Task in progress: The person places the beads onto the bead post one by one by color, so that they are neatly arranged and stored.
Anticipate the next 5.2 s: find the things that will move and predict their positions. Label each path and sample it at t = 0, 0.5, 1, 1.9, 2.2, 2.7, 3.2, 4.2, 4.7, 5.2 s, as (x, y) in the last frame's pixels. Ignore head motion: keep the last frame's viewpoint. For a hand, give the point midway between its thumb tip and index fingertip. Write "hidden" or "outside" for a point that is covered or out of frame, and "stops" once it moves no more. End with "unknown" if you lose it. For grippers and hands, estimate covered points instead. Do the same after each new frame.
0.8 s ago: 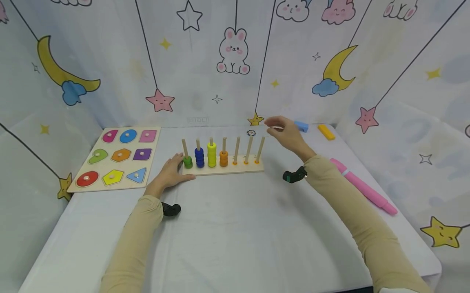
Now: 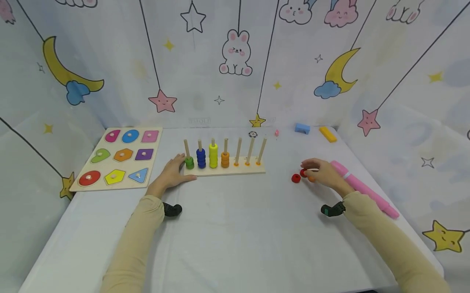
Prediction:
orange bead: (313, 177) (314, 178) (313, 173) (248, 128) (228, 136) (225, 151) stops
red bead: (303, 173) (303, 173) (303, 173) (303, 173) (303, 173) (303, 173) (303, 173) (303, 175) (302, 174) (290, 149)
right hand: (305, 168) (312, 175) (312, 172) (248, 126) (228, 134) (225, 136) (249, 129) (302, 170) (303, 173) (291, 146)

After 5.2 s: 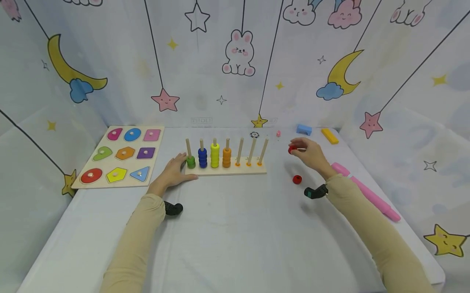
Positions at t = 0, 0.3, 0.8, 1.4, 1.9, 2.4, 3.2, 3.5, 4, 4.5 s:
red bead: (292, 150) (272, 130) (242, 136) (238, 163) stops
red bead: (297, 179) (297, 179) (297, 179) (297, 179) (297, 179) (297, 179) (298, 182) (296, 174) (269, 128) hidden
right hand: (292, 146) (273, 127) (243, 132) (243, 133) (260, 128) (293, 157) (300, 180) (296, 170) (270, 125) unknown

